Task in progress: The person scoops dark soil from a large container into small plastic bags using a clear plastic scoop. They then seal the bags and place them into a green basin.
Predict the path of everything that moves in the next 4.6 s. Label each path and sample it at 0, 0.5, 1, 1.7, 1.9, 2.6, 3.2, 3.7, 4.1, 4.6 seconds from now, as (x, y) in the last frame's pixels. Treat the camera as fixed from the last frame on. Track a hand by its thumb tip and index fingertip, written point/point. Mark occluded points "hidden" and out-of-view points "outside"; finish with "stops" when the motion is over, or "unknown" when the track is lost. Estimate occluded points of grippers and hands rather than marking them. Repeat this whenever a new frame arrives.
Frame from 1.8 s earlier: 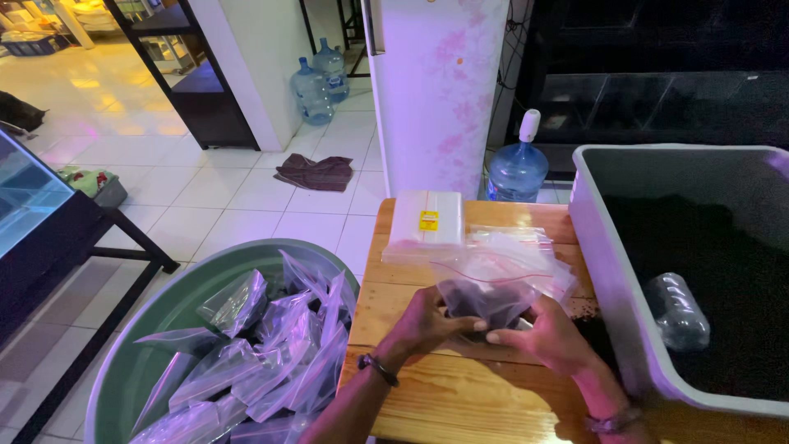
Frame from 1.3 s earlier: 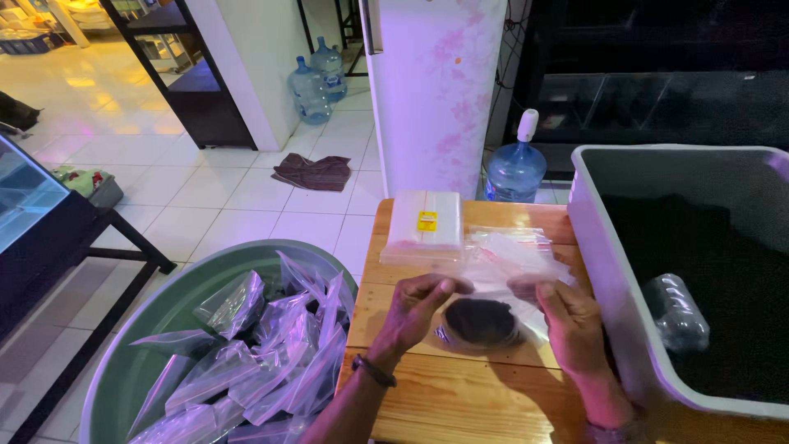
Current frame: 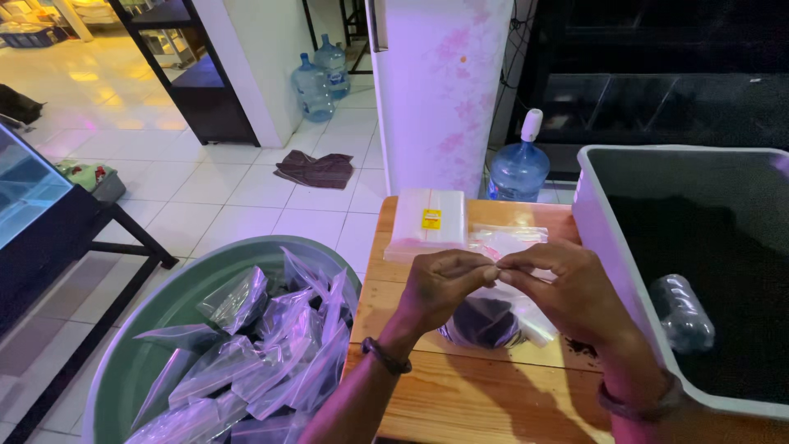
clear zip bag of dark soil: (483, 308) (484, 310) (486, 306) (486, 306) (490, 307) (488, 309) (406, 286) (279, 294) (220, 306) (248, 264)
left hand: (496, 272)/(493, 263) (491, 277)/(493, 267) (428, 258)/(440, 243) (488, 270)/(479, 241) (488, 269)/(479, 241) (459, 279)/(465, 286) (370, 269)/(380, 273) (243, 297)/(248, 289) (185, 312)/(189, 324) (226, 272)/(232, 289)
right hand: (498, 275)/(493, 263) (501, 276)/(497, 268) (515, 277)/(509, 269) (528, 276)/(527, 269) (562, 281)/(561, 272) (542, 284)/(534, 288) (458, 242)/(451, 253) (320, 247)/(317, 256) (254, 263)/(255, 268) (258, 229)/(261, 235)

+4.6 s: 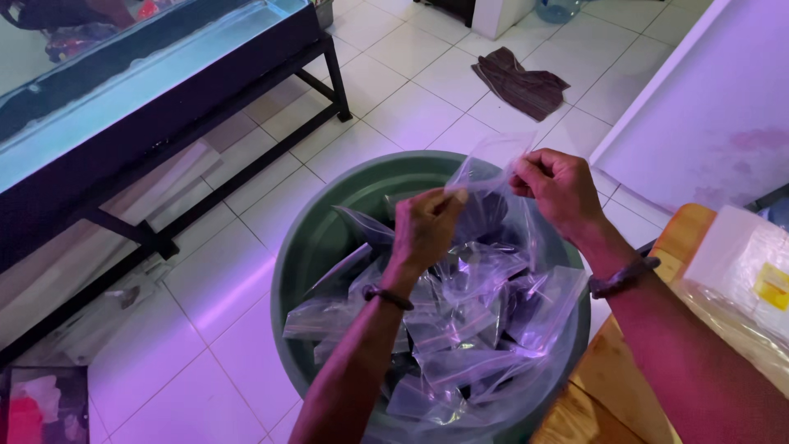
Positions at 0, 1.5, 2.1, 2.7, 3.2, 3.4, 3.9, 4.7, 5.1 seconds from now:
left hand: (462, 196)/(457, 218) (495, 212)/(497, 211) (491, 220)/(486, 216) (623, 243)/(627, 247) outside outside outside outside outside
right hand: (518, 161)/(514, 167) (483, 166)/(476, 171) (491, 185)/(485, 182) (632, 225)/(618, 218) outside outside outside outside outside

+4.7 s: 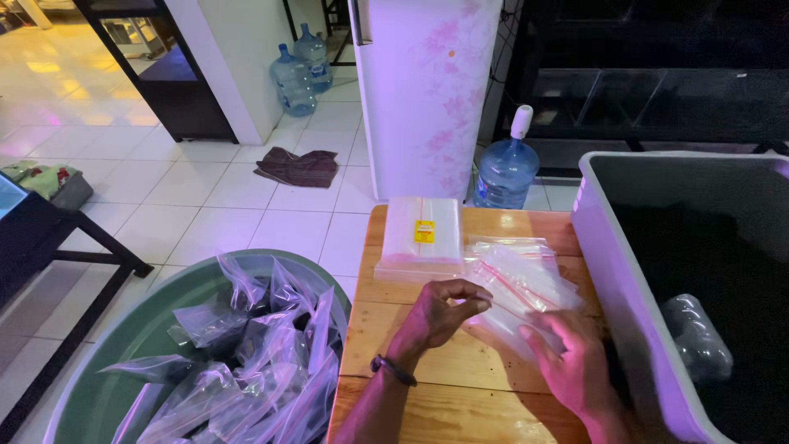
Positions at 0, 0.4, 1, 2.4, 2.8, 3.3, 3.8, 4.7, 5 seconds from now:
empty clear zip bag: (508, 318) (509, 329) (451, 337) (475, 314) (496, 308) (561, 324) (634, 340) (648, 317) (647, 323)
clear plastic scoop: (698, 337) (698, 337) (698, 337) (698, 337) (698, 337) (698, 337) (698, 337) (688, 330) (742, 331)
left hand: (488, 304)/(490, 302) (478, 299)/(476, 304) (506, 293)/(503, 286) (521, 309)/(517, 324) (491, 300)/(486, 299) (562, 354)/(530, 344) (632, 325)/(625, 310) (632, 301)/(617, 300) (633, 310)/(618, 306)
right hand: (524, 332)/(528, 317) (542, 322)/(519, 308) (528, 331)/(507, 340) (527, 328)/(528, 321) (553, 318)/(560, 313) (618, 343)/(597, 313) (726, 295)/(706, 285) (737, 357)/(689, 319) (773, 351)/(727, 312)

